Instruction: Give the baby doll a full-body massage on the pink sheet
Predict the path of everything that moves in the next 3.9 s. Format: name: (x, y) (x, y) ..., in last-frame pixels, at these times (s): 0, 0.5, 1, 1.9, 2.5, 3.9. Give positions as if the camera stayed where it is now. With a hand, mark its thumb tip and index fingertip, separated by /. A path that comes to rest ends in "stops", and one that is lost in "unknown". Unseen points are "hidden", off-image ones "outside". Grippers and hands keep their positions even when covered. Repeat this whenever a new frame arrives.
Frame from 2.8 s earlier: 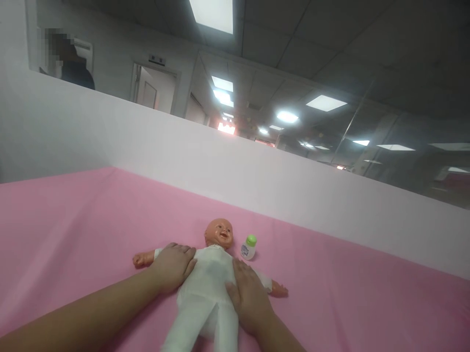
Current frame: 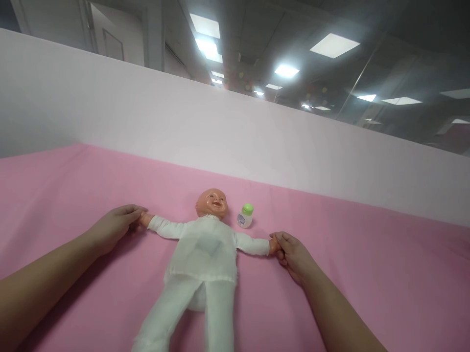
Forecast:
right hand: (274, 235)/(271, 238) (272, 241)/(272, 239) (274, 234)/(272, 243) (272, 235)/(276, 247) (270, 243)/(270, 243) (272, 236)/(268, 244)

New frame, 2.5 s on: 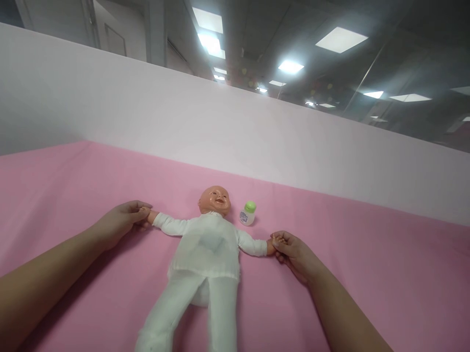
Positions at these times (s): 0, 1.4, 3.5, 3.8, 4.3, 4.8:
left hand: (154, 213)/(152, 210) (150, 207)/(151, 213) (188, 233)/(190, 224) (192, 254)/(207, 239) (164, 212)/(160, 212) (180, 223)/(181, 216)
right hand: (273, 241)/(273, 241) (275, 234)/(271, 242) (247, 246)/(245, 232) (240, 264)/(221, 251) (269, 231)/(273, 229) (256, 237)/(265, 221)

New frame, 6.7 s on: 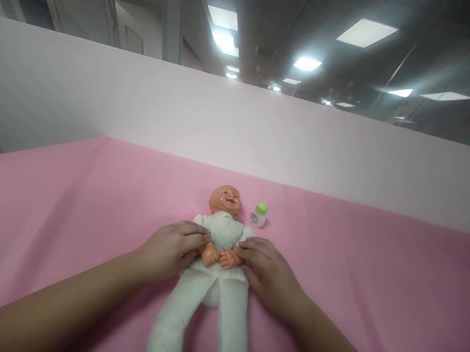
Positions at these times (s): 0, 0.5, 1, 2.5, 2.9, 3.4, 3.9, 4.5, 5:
left hand: (198, 248)/(212, 244) (176, 206)/(173, 205) (187, 212)/(183, 209) (189, 221)/(189, 213) (192, 250)/(212, 248) (176, 211)/(170, 209) (186, 213)/(182, 206) (199, 249)/(214, 243) (167, 209)/(162, 210)
right hand: (249, 264)/(233, 256) (285, 231)/(286, 229) (275, 236)/(287, 223) (269, 244)/(278, 225) (245, 270)/(228, 263) (282, 232)/(287, 229) (276, 235)/(292, 221) (249, 268)/(232, 255) (281, 235)/(287, 231)

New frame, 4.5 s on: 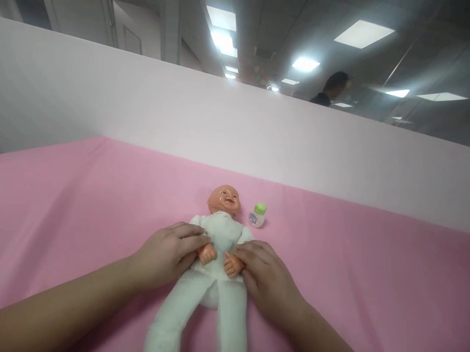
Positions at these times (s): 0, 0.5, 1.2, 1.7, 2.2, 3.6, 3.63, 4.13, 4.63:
left hand: (198, 249)/(212, 243) (165, 209)/(160, 210) (199, 251)/(215, 247) (187, 223)/(191, 217) (163, 213)/(165, 211) (208, 249)/(226, 243) (208, 250)/(226, 243) (223, 351)/(252, 324) unknown
right hand: (248, 268)/(231, 255) (280, 234)/(286, 231) (246, 270)/(232, 270) (263, 245)/(267, 227) (280, 235)/(289, 232) (247, 251)/(241, 233) (248, 250)/(242, 233) (277, 229)/(281, 218) (282, 229)/(293, 224)

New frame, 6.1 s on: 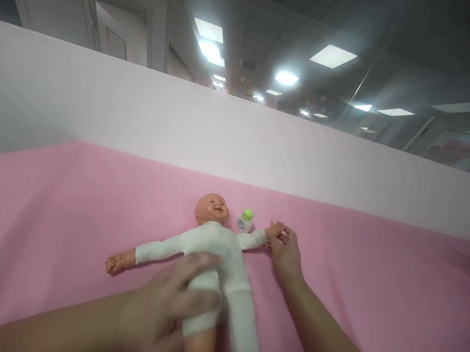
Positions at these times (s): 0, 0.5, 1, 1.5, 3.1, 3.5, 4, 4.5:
left hand: (199, 335)/(220, 310) (198, 280)/(215, 261) unknown
right hand: (268, 231)/(276, 226) (233, 257)/(226, 241) (269, 231)/(276, 226) (265, 233)/(278, 225) (266, 231)/(279, 225) (235, 253)/(227, 240) (267, 231)/(272, 224) (266, 232)/(279, 223)

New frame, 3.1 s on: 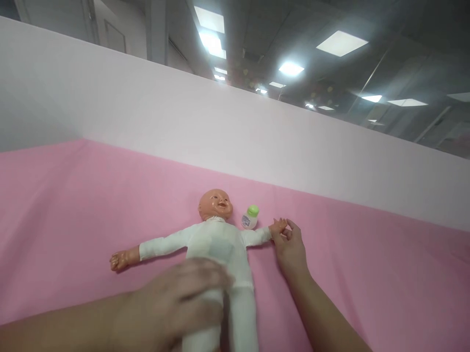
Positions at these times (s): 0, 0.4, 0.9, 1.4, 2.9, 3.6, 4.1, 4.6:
left hand: (206, 349)/(226, 324) (199, 265)/(216, 250) outside unknown
right hand: (272, 228)/(285, 222) (241, 251)/(232, 237) (273, 227)/(278, 221) (272, 229)/(285, 220) (274, 229)/(285, 220) (242, 250)/(236, 235) (275, 232)/(284, 228) (244, 268)/(226, 252)

